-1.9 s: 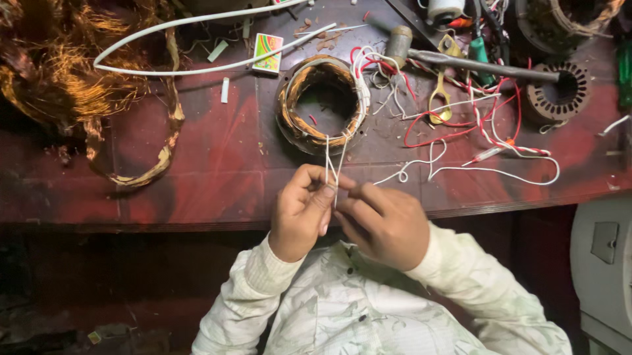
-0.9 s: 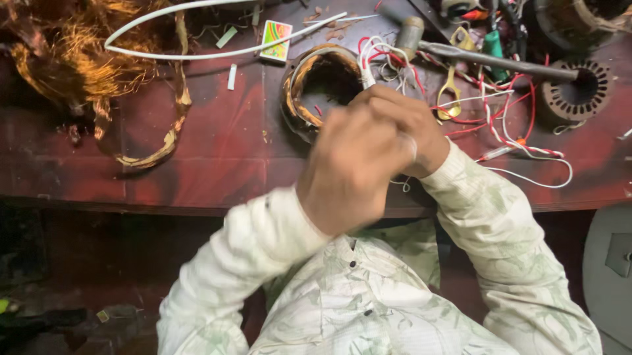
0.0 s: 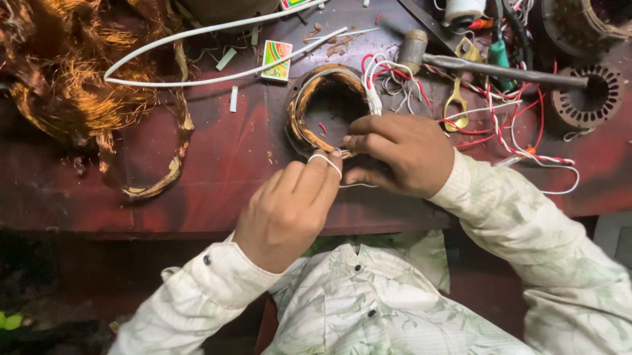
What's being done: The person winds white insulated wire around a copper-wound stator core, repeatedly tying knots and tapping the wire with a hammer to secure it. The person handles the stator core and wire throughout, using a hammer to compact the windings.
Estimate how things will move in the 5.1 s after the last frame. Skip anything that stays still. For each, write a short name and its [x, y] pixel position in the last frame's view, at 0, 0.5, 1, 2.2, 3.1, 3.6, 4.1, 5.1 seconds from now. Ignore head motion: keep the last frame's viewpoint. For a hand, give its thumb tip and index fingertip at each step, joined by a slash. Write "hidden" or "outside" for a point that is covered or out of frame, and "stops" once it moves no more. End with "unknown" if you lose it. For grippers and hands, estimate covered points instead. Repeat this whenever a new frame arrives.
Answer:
copper-wound stator core with lead wires: [331, 110] [333, 129] [337, 122] [330, 120] [338, 120] [328, 120] [322, 118] [323, 124]
thin white binding wire: [341, 181] [336, 168] [323, 168] [373, 178] [331, 162] [376, 181] [374, 189] [388, 190]
hammer with metal handle: [472, 66] [472, 66] [472, 66] [483, 131] hidden hidden hidden hidden
left hand: [324, 188]/[335, 158] [325, 168]/[320, 168] [333, 172]/[335, 148] [340, 165]/[328, 146] [341, 162]/[333, 162] [339, 166]/[327, 159] [338, 181]/[325, 166] [360, 172]/[356, 177]
right hand: [351, 180]/[353, 144] [360, 177]/[361, 152] [359, 174]/[364, 148] [488, 157]/[487, 124] [333, 196]/[284, 109] [355, 167]/[319, 107] [341, 144]/[346, 132] [353, 114]/[322, 78]

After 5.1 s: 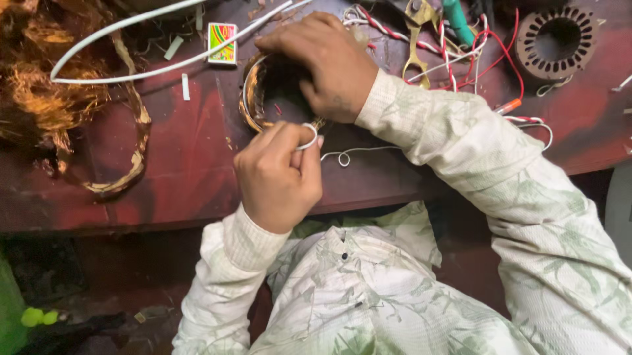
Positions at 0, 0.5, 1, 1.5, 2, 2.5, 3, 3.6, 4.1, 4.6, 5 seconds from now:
copper-wound stator core with lead wires: [284, 96] [285, 102] [280, 105] [284, 100] [291, 100] [287, 101] [290, 105] [289, 106] [299, 103] [297, 98] [300, 103]
thin white binding wire: [344, 158] [343, 158] [338, 160] [336, 166] [349, 140] [331, 158] [329, 159] [323, 159] [326, 160] [360, 150] [321, 150]
hammer with metal handle: hidden hidden hidden hidden hidden hidden [387, 75] [440, 148] [354, 184] [367, 173] [354, 159]
left hand: [313, 141]/[307, 148] [313, 129]/[314, 130] [293, 165]/[292, 168] [311, 181]/[306, 178] [266, 172]/[288, 190] [285, 191]/[283, 189] [293, 156]/[260, 147] [289, 156]/[252, 129] [295, 151]/[259, 126] [301, 154]/[259, 124] [306, 150]/[262, 127]
right hand: [309, 81]/[264, 44] [307, 83]/[265, 50] [306, 79]/[258, 48] [307, 81]/[261, 48] [319, 83]/[266, 52] [312, 83]/[261, 49] [386, 84]/[401, 56] [427, 148]/[423, 133] [376, 190]/[325, 180] [389, 199]/[352, 154] [389, 152]/[372, 112]

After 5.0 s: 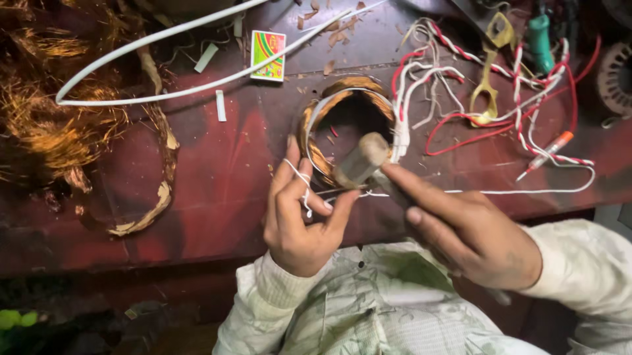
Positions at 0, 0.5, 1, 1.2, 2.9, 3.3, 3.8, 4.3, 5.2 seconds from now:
copper-wound stator core with lead wires: [351, 134] [350, 121] [350, 118] [346, 120] [352, 153] stops
thin white binding wire: [375, 194] [376, 183] [376, 179] [373, 179] [397, 202] [394, 203] [397, 200] [399, 198] [357, 225]
hammer with metal handle: [405, 200] [458, 136] [439, 121] [421, 159] hidden hidden hidden hidden [617, 114]
left hand: [352, 186]/[307, 165] [361, 188]/[314, 164] [363, 188]/[313, 161] [364, 189]/[311, 161] [354, 199]/[300, 183] [351, 196]/[298, 182] [353, 195]/[300, 181] [335, 207]/[299, 201] [365, 330]/[370, 313]
right hand: [451, 200]/[429, 146] [457, 181]/[437, 132] [481, 161]/[460, 113] [461, 185]/[438, 138] [458, 87]/[459, 59] [448, 120]/[430, 97] unknown

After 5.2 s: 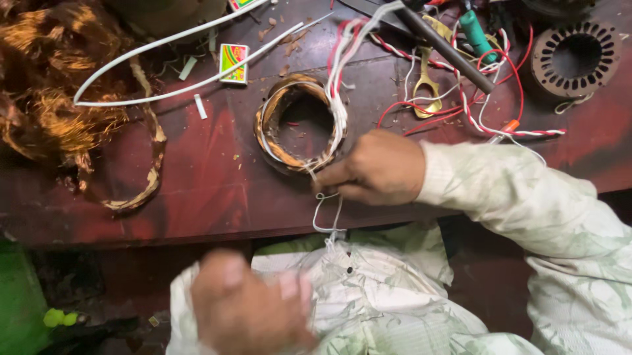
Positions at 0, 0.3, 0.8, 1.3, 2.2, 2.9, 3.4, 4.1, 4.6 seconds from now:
copper-wound stator core with lead wires: [300, 123] [306, 124] [310, 114] [306, 114] [288, 105] [308, 110] [297, 106] stops
thin white binding wire: [328, 202] [353, 200] [358, 153] [367, 148] [353, 189] stops
left hand: [307, 268]/[306, 246] [326, 175]/[315, 130] [329, 163]/[333, 140] [325, 165]/[340, 147] [298, 143]/[282, 140] [330, 165]/[320, 160] [323, 153]/[307, 151] [325, 154]/[314, 152] [327, 161]/[317, 156]
right hand: [343, 192]/[319, 188] [382, 172]/[352, 175] [329, 241]/[326, 236] [319, 245]/[309, 228] [536, 150]/[550, 139] [508, 92]/[517, 81] [523, 93]/[530, 92] [491, 104]/[484, 88] [410, 105]/[401, 90]

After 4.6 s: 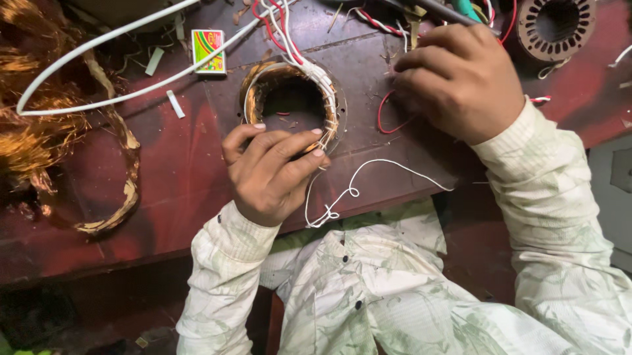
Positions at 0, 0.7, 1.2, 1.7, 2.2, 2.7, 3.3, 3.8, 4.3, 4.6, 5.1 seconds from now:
thin white binding wire: [354, 187] [354, 187] [354, 187] [354, 187] [354, 187] [360, 161] [364, 161] [368, 159] stops
left hand: [328, 159]/[320, 155] [316, 157]/[322, 155] [318, 159]/[324, 156] [313, 159]/[324, 156] [313, 157]/[318, 147] [316, 157]/[316, 151] [316, 163]/[320, 153] [335, 186]/[336, 178] [341, 181]/[339, 176] stops
right hand: [406, 90]/[397, 76] [427, 86]/[421, 65] [372, 163]/[353, 146] [334, 140]/[310, 121] [337, 148]/[321, 130] [344, 100]/[335, 89] [356, 104]/[352, 92] [336, 101]/[333, 91] [329, 102]/[327, 92] [328, 104]/[322, 94] [348, 103]/[321, 106]

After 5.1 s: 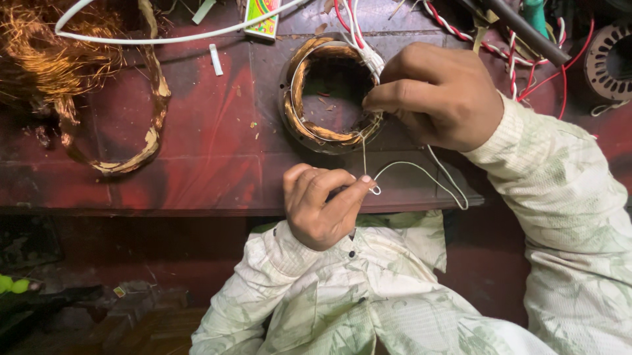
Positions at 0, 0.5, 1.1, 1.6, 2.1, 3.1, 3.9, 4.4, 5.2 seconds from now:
thin white binding wire: [395, 164] [397, 165] [399, 162] [377, 173] [343, 186] [363, 163] [399, 131] [358, 171] [377, 201]
left hand: [366, 184]/[369, 179] [362, 186]/[363, 181] [356, 191]/[364, 187] [356, 192]/[364, 190] [355, 200]/[358, 200] [356, 200]/[344, 193] [359, 211]/[346, 203] [358, 208]/[352, 204] [354, 207]/[345, 202]
right hand: [397, 105]/[372, 102] [374, 146]/[350, 124] [347, 297]/[332, 293] [353, 288]/[346, 271] [371, 196]/[355, 177] [382, 155]/[392, 131] [564, 165]/[567, 161] [384, 151]/[369, 125] [372, 229]/[378, 225]

